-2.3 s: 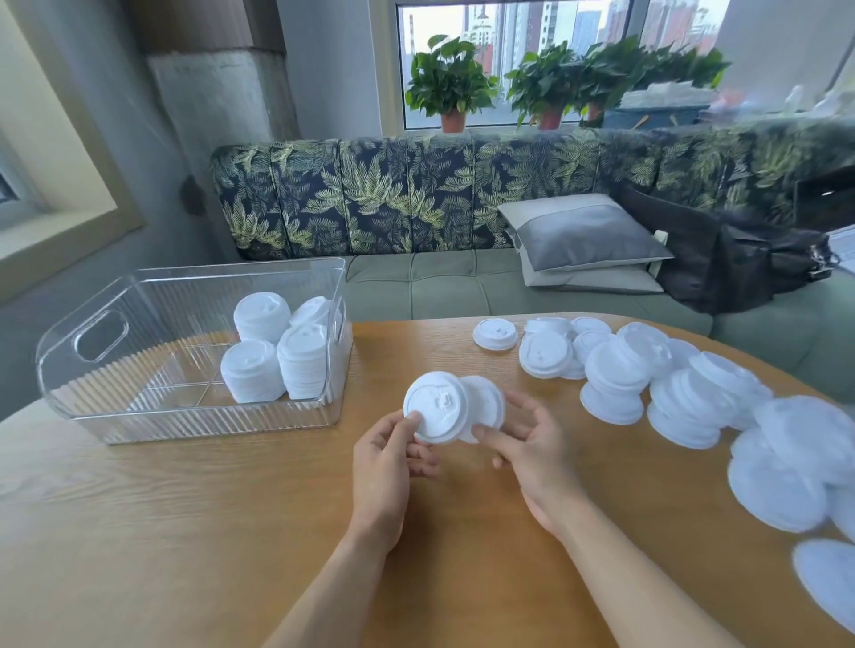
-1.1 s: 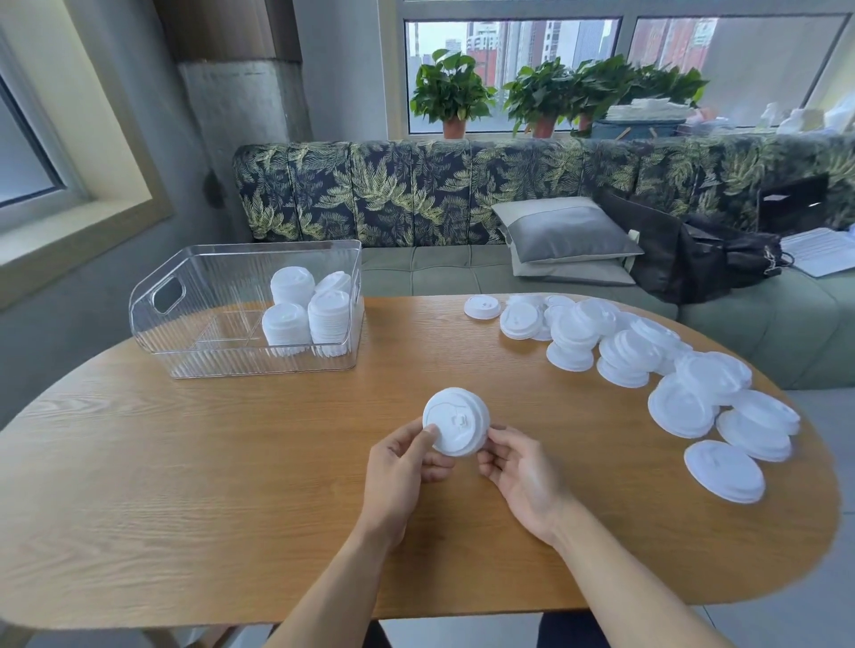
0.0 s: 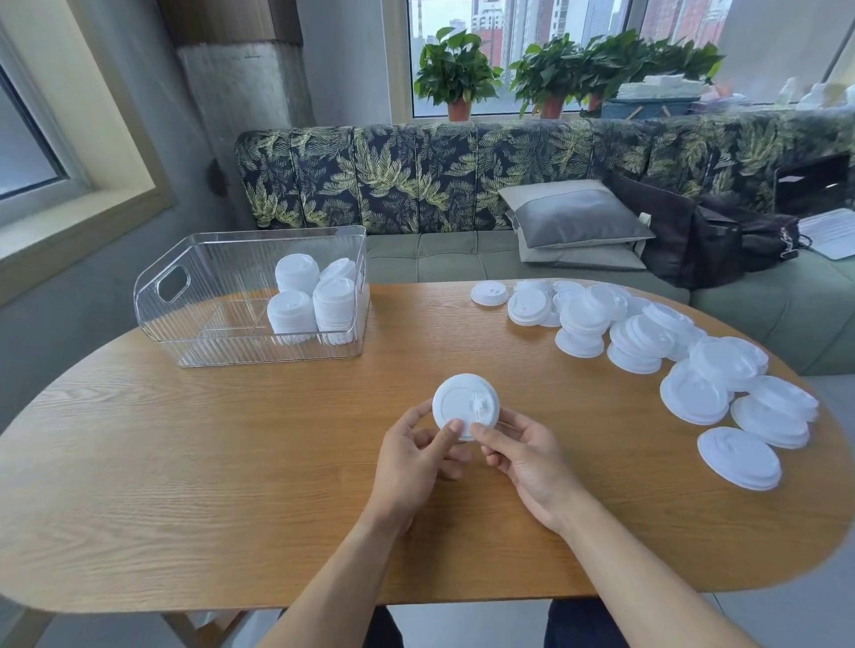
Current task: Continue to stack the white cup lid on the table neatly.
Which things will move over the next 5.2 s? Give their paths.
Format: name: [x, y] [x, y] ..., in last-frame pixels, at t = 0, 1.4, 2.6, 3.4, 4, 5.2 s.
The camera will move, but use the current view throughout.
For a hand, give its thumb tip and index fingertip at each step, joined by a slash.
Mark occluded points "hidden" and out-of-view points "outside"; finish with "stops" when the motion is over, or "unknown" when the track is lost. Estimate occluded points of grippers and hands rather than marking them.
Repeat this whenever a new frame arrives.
stack of white cup lids: [466, 408] [431, 295] [429, 339] [442, 419] [444, 419] [455, 418]
white cup lid: [489, 293] [479, 285] [474, 345] [491, 434] [478, 423] hidden
left hand: [463, 419]/[446, 400] [417, 298]/[423, 306] [411, 345]/[422, 358] [412, 425]/[429, 440] [420, 419]/[435, 421] [449, 426]/[434, 417]
right hand: [473, 429]/[471, 409] [471, 292]/[488, 269] [455, 366]/[476, 321] [504, 431]/[484, 413] [497, 417]/[485, 398] [466, 419]/[465, 399]

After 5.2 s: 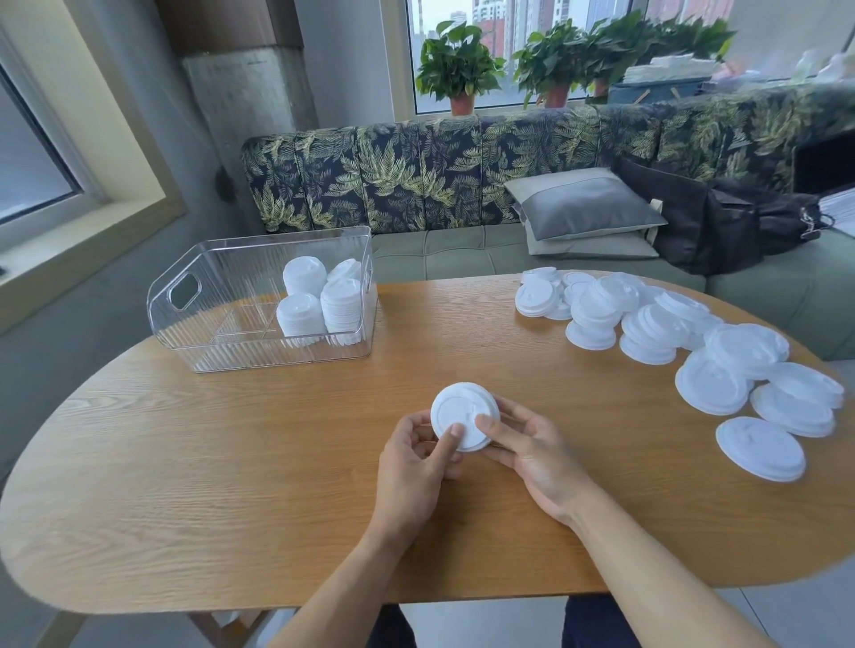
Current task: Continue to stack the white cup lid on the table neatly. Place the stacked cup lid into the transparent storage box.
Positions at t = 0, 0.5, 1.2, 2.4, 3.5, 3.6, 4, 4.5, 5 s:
stack of white cup lids: [465, 415] [469, 423] [473, 442] [393, 400] [275, 296] [279, 291] [297, 294] stops
left hand: [459, 424]/[443, 415] [449, 418]/[442, 426] [448, 417]/[454, 430] [422, 425]/[365, 370] [293, 316]/[260, 294] [294, 309]/[265, 287] [307, 312]/[287, 287] [302, 315]/[293, 287] [378, 302]/[366, 332]
right hand: [476, 416]/[475, 396] [488, 406]/[477, 405] [480, 409]/[465, 416] [401, 401]/[402, 399] [317, 332]/[311, 344] [319, 332]/[313, 345] [328, 328]/[322, 336] [343, 335]/[335, 343] [421, 347]/[414, 354]

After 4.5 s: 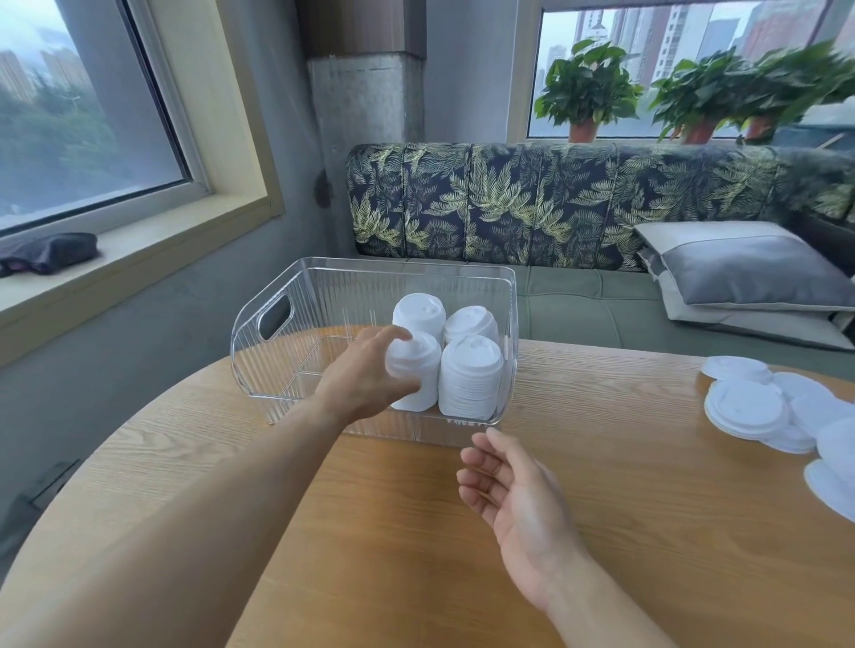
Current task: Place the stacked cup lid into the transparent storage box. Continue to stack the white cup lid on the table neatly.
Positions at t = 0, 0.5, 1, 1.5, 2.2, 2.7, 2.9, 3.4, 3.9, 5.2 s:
short stack of white cup lids: [745, 408] [745, 408] [745, 408] [745, 408] [734, 420] [722, 560] [720, 625] outside outside outside
left hand: [415, 377]/[407, 336] [573, 416]/[544, 458] [710, 511]/[690, 562] [755, 462]/[719, 409] [767, 458]/[721, 392] [822, 642]/[695, 516] outside/[686, 573] outside/[707, 624] outside/[746, 631] outside/[664, 622]
right hand: [485, 434]/[468, 441] [595, 473]/[582, 481] [821, 541]/[848, 606] [848, 473]/outside outside/[846, 488] [777, 573]/[757, 583] [776, 634]/outside outside/[754, 647] outside outside

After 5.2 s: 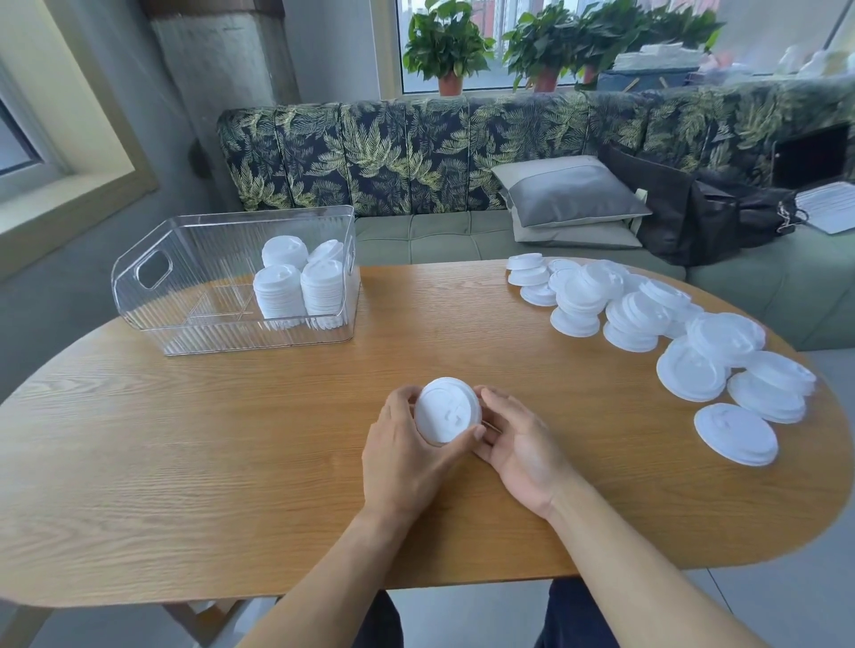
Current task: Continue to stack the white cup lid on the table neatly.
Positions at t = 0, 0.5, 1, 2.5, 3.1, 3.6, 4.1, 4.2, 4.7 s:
short stack of white cup lids: [448, 410] [459, 414] [470, 371] [455, 268] [455, 315] [461, 380] [459, 400] stops
few nested white cup lids: [526, 265] [526, 265] [526, 265] [511, 260] [489, 331] [496, 396] [488, 414] [485, 415] hidden
left hand: [484, 429]/[424, 390] [442, 404]/[441, 411] [447, 369]/[451, 379] [438, 268]/[442, 277] [435, 318]/[445, 329] [437, 378]/[447, 397] [433, 393]/[451, 407] [432, 393]/[451, 407] [426, 382]/[439, 396]
right hand: [474, 397]/[469, 392] [475, 399]/[476, 386] [537, 364]/[538, 352] [515, 265]/[514, 257] [505, 343]/[482, 317] [480, 405]/[487, 364] [494, 411]/[499, 360] [485, 415]/[505, 356] [497, 395]/[484, 387]

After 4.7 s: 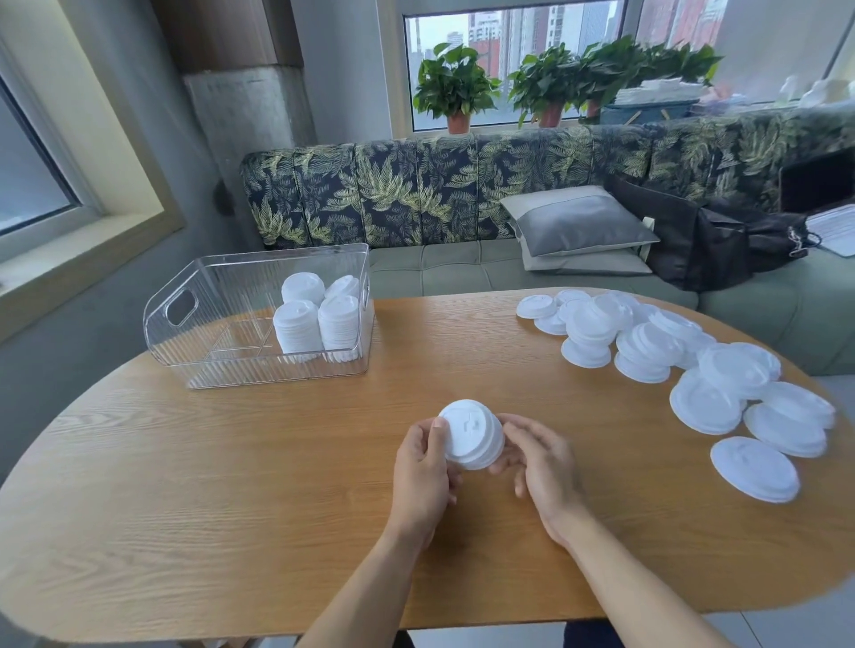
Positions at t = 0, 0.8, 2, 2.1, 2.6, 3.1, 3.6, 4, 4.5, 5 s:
short stack of white cup lids: [469, 433] [479, 436] [464, 317] [465, 317] [462, 332] [467, 387] [464, 413] [476, 422] [477, 423] [480, 415]
white cup lid: [536, 306] [536, 306] [532, 304] [531, 304] [509, 330] [520, 389] [503, 425] [500, 421] hidden hidden
left hand: [440, 417]/[453, 429] [461, 425]/[465, 425] [450, 314]/[448, 320] [451, 314]/[449, 320] [446, 335]/[448, 340] [445, 393]/[452, 398] [443, 419]/[449, 427] [451, 421]/[459, 424] [454, 420]/[457, 421] [483, 429]/[457, 405]
right hand: [510, 429]/[496, 421] [502, 425]/[501, 424] [522, 312]/[544, 285] [522, 313]/[543, 288] [488, 345]/[516, 314] [486, 400]/[523, 368] [519, 412]/[510, 401] [511, 421]/[510, 405] [508, 423]/[496, 408] [497, 423]/[498, 404]

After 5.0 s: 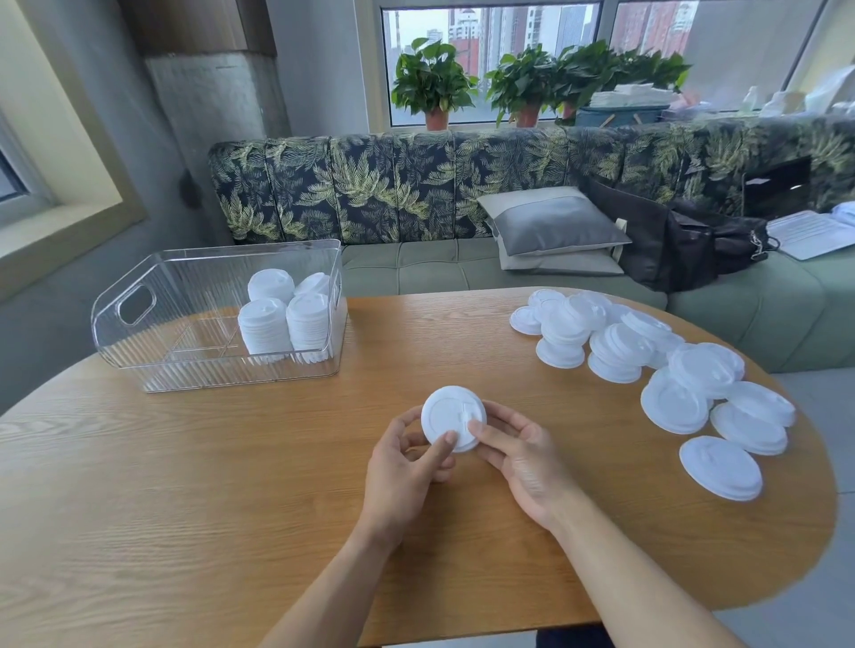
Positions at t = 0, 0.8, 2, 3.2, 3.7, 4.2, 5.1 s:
short stack of white cup lids: [453, 418] [443, 405] [515, 337] [412, 424] [427, 431] [424, 432] [422, 438]
white cup lid: [585, 311] [585, 311] [566, 304] [451, 435] hidden hidden hidden
left hand: [456, 432]/[430, 408] [426, 408]/[428, 417] [501, 341]/[507, 353] [390, 431]/[401, 441] [403, 435]/[414, 442] [401, 433]/[411, 431] [397, 430]/[398, 438]
right hand: [470, 427]/[472, 406] [481, 399]/[479, 401] [543, 320]/[575, 286] [466, 416]/[454, 411] [464, 431]/[448, 414] [456, 429]/[439, 412] [436, 428]/[428, 417]

